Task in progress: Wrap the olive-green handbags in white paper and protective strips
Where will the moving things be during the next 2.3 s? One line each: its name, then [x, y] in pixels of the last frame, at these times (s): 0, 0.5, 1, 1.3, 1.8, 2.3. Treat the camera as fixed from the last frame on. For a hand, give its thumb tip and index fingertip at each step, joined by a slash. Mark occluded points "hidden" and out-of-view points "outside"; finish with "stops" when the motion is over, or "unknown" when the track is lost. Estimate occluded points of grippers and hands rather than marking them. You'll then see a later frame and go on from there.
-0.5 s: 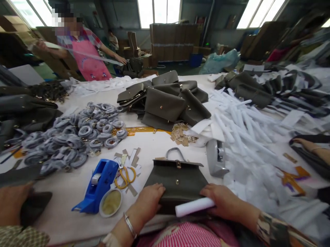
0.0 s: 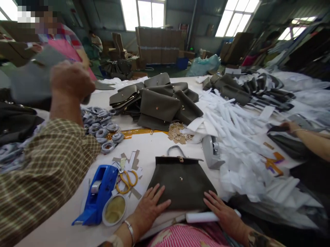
olive-green handbag: [179, 184] [179, 185] [179, 175] [179, 168] [177, 167] [175, 172]
white foam strip: [209, 217] [195, 194] [183, 174] [168, 156] [167, 158] [167, 166]
right hand: [222, 217]/[204, 203] [216, 214]/[207, 204] [197, 178]/[188, 167] [178, 156]/[174, 155] [178, 158]/[173, 157] [179, 164]/[179, 166]

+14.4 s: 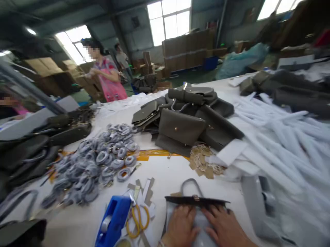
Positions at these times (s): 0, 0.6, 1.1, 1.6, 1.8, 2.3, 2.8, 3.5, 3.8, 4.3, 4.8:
olive-green handbag: [197, 225] [204, 234] [201, 235] [201, 235] [200, 235] [199, 233] [199, 232] [203, 238] [201, 242] [202, 243] [203, 246]
white wrapping paper sheet: [199, 228] [209, 235] [202, 239] [200, 241] [199, 240] [196, 239] [196, 238] [203, 238] outside outside outside
left hand: [204, 234]/[199, 211] [198, 227]/[196, 210] [199, 230]/[197, 210] [194, 227]/[189, 211] [190, 226]/[183, 212] [191, 227]/[183, 214] [191, 226]/[181, 215] [189, 224]/[180, 212] [189, 227]/[180, 211] [184, 242]/[180, 214] outside/[180, 242]
right hand: [208, 228]/[201, 210] [224, 214]/[218, 206] [207, 213]/[200, 204] [205, 224]/[205, 214] [204, 224]/[206, 215] [200, 227]/[196, 208] [196, 227]/[196, 214] [219, 218]/[216, 204] [197, 208]/[193, 206] [206, 246]/outside outside

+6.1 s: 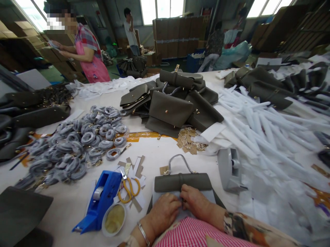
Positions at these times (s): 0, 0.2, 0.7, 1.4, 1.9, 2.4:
olive-green handbag: [184, 198] [185, 197] [184, 197] [185, 196] [185, 204] [186, 207]
white wrapping paper sheet: [183, 209] [183, 209] [183, 209] [188, 209] [188, 212] [191, 220]
left hand: [178, 212]/[183, 209] [179, 202]/[181, 202] [185, 200]/[185, 197] [177, 212]/[179, 205] [166, 222]/[173, 215] [174, 241]/[174, 221]
right hand: [186, 204]/[183, 203] [188, 206]/[182, 201] [191, 201]/[178, 184] [191, 214]/[184, 194] [208, 218]/[197, 209] [215, 236]/[202, 213]

